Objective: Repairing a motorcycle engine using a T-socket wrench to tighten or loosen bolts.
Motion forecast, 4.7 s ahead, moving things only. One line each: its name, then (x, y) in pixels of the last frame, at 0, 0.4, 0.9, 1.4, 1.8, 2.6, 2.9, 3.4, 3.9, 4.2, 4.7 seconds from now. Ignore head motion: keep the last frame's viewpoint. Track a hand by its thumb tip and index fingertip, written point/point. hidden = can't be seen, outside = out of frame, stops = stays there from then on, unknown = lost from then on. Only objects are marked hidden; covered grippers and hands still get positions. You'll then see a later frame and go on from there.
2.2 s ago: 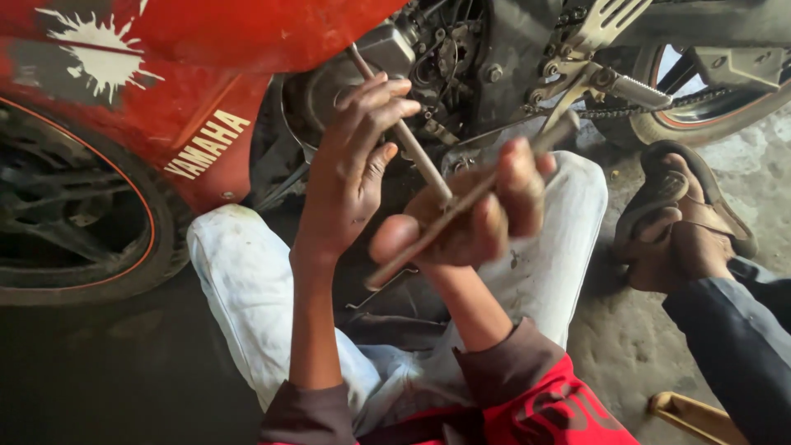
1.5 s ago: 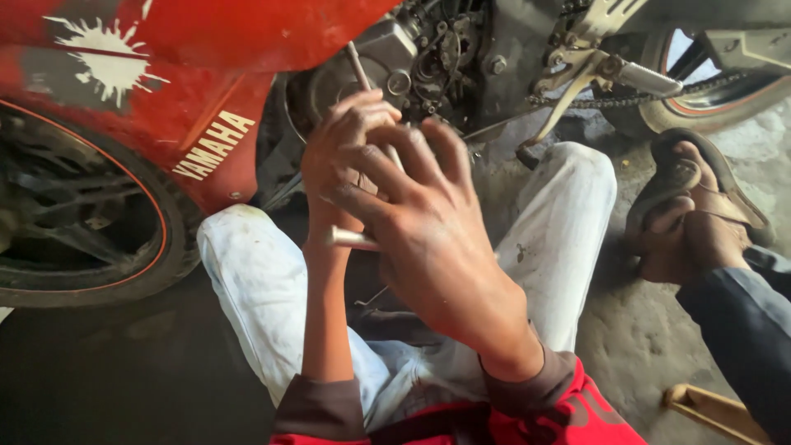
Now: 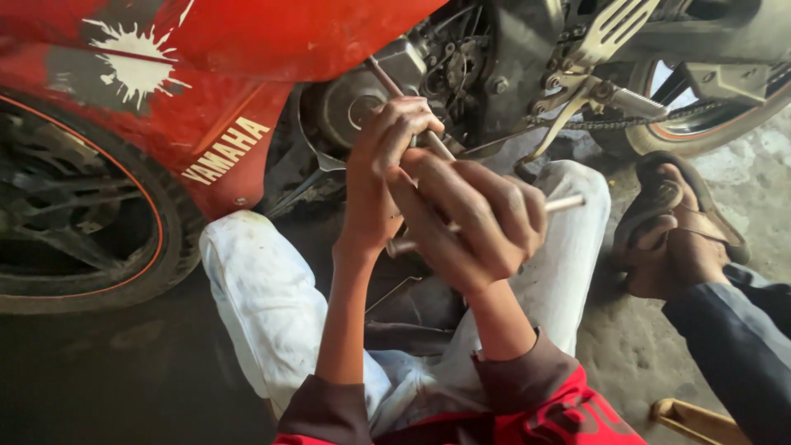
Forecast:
metal T-handle socket wrench: (439, 148) (463, 158) (415, 177) (493, 154) (400, 152) (466, 152) (427, 145) (410, 155) (438, 148) (449, 164) (442, 157)
left hand: (437, 151)/(434, 126) (448, 151)/(437, 113) (408, 148)/(412, 133) (455, 120)/(462, 98) (409, 135)/(414, 116) (449, 119)/(447, 105) (419, 117)/(426, 104) (415, 139)/(420, 121) (421, 124)/(430, 107) (424, 125)/(436, 109) (426, 119)/(425, 103)
right hand: (407, 190)/(405, 173) (376, 193)/(377, 177) (386, 251)/(352, 228) (455, 201)/(524, 163) (387, 231)/(409, 249) (464, 164)/(472, 163) (422, 244)/(377, 190) (364, 232)/(355, 194) (404, 187)/(416, 172) (404, 200)/(403, 212) (484, 276)/(445, 199)

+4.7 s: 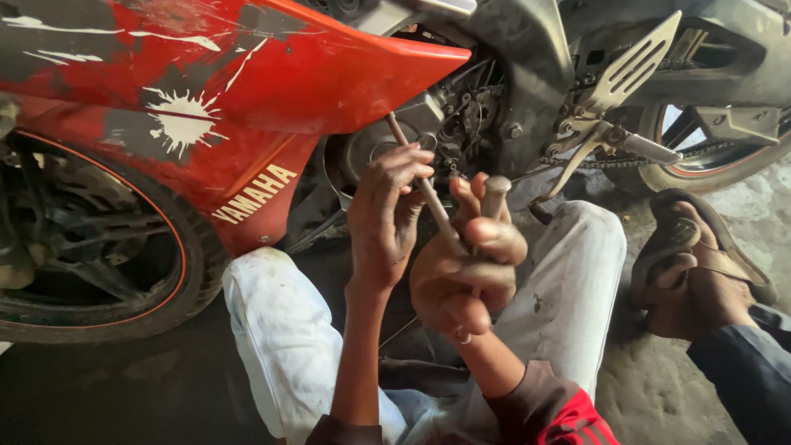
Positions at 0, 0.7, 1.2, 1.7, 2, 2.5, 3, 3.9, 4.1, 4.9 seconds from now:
metal T-handle socket wrench: (441, 219) (403, 214) (412, 217) (421, 232) (400, 235) (391, 228) (411, 228) (415, 234) (410, 223) (380, 231)
left hand: (426, 181)/(425, 167) (410, 182)/(413, 171) (408, 181)/(411, 160) (420, 188)/(411, 176) (404, 183)/(395, 168) (422, 176)/(404, 182) (438, 188)/(430, 185) (423, 216)/(432, 175) (408, 210)/(419, 185) (390, 196)/(395, 180)
right hand: (484, 334)/(446, 262) (380, 301)/(353, 268) (385, 260)/(383, 240) (376, 331)/(381, 257) (419, 352)/(370, 299) (367, 314)/(338, 284) (381, 292)/(379, 268) (490, 325)/(422, 283) (436, 263)/(412, 263) (488, 270)/(446, 278)

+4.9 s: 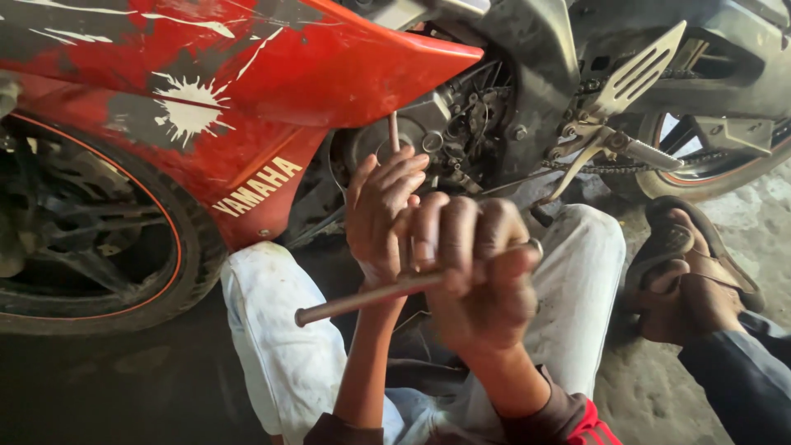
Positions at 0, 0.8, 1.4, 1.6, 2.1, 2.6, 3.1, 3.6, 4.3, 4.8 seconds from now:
metal T-handle socket wrench: (405, 227) (451, 239) (423, 240) (416, 244) (417, 239) (424, 238) (419, 235) (456, 238) (429, 235) (421, 238)
left hand: (412, 193)/(417, 177) (460, 193)/(467, 191) (442, 177)/(448, 175) (430, 169)/(438, 163) (429, 162)/(434, 154) (444, 165)/(438, 151) (433, 158)/(434, 147) (465, 166)/(467, 151) (448, 161)/(444, 149) (433, 158)/(433, 147)
right hand: (524, 268)/(475, 276) (398, 354)/(376, 280) (466, 310)/(498, 241) (419, 373)/(436, 304) (423, 359)/(401, 315) (439, 304)/(486, 230) (423, 352)/(424, 313) (415, 375)/(379, 316) (458, 348)/(498, 263) (422, 356)/(430, 316)

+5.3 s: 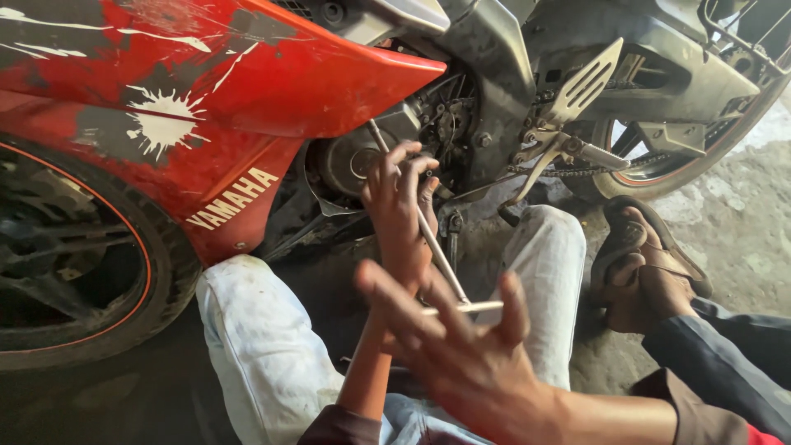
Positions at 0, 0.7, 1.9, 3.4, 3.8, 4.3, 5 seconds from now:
metal T-handle socket wrench: (435, 247) (423, 242) (434, 238) (436, 230) (436, 231) (444, 227) (448, 227)
left hand: (437, 176)/(434, 162) (430, 169)/(422, 155) (445, 170)/(430, 154) (451, 172)/(425, 153) (453, 174)/(427, 154) (459, 177)/(430, 155) (464, 181)/(437, 159)
right hand: (387, 347)/(386, 298) (422, 383)/(429, 313) (434, 367)/(424, 319) (457, 360)/(434, 309) (500, 335)/(496, 281) (490, 318)/(501, 246) (488, 331)/(508, 255)

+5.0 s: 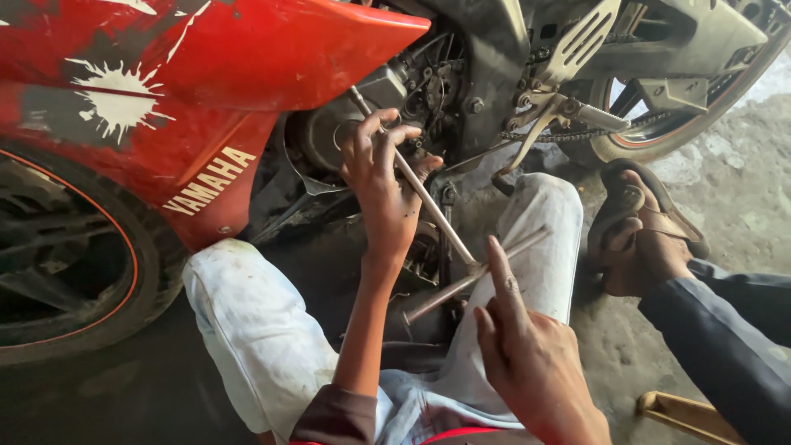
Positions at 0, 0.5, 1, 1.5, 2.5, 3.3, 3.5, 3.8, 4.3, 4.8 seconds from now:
metal T-handle socket wrench: (433, 208) (406, 211) (420, 216) (424, 211) (370, 228) (400, 218) (384, 221) (389, 218) (374, 226) (397, 220)
left hand: (448, 156)/(418, 133) (418, 148)/(398, 140) (445, 161)/(423, 171) (435, 140)/(421, 154) (381, 127)/(377, 127) (407, 143)/(389, 125) (403, 147)/(387, 131) (400, 157)/(386, 141) (398, 149)/(385, 135) (404, 148)/(396, 138)
right hand: (478, 317)/(498, 235) (441, 331)/(426, 271) (449, 312)/(467, 251) (465, 299)/(475, 242) (408, 351)/(414, 288) (473, 307)/(473, 252) (438, 336)/(429, 290) (403, 356)/(388, 304) (357, 363)/(341, 316) (384, 330)/(395, 298)

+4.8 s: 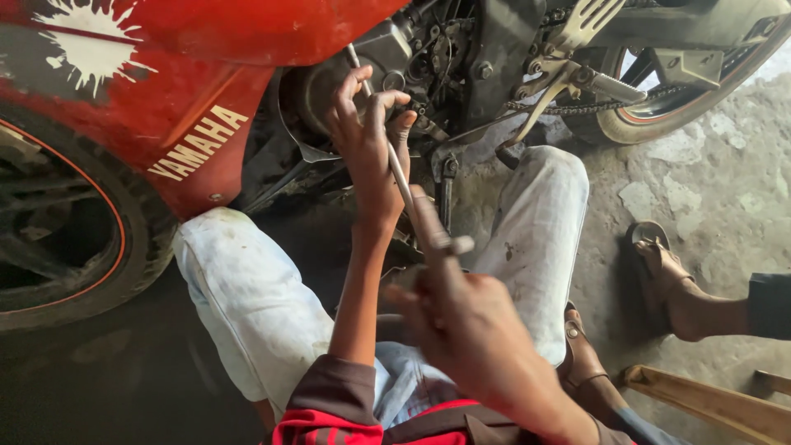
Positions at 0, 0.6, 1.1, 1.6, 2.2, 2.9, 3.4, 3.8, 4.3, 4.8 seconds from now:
metal T-handle socket wrench: (404, 188) (394, 198) (408, 196) (401, 201) (390, 201) (446, 188) (418, 173) (426, 173) (409, 181) (385, 201)
left hand: (414, 110)/(403, 101) (410, 107)/(395, 98) (421, 109)/(408, 103) (413, 108)/(403, 104) (393, 102)/(396, 108) (427, 81)/(433, 84) (403, 80)/(417, 91) (421, 77)/(427, 96) (427, 67)/(426, 96) (357, 108)/(368, 110)
right hand: (389, 303)/(401, 270) (449, 299)/(457, 230) (489, 287)/(503, 212) (490, 252)/(474, 233) (457, 249)/(467, 240) (482, 270)/(554, 235) (387, 245)/(421, 207) (414, 252)/(420, 239) (377, 252)/(388, 270) (397, 296)/(409, 294)

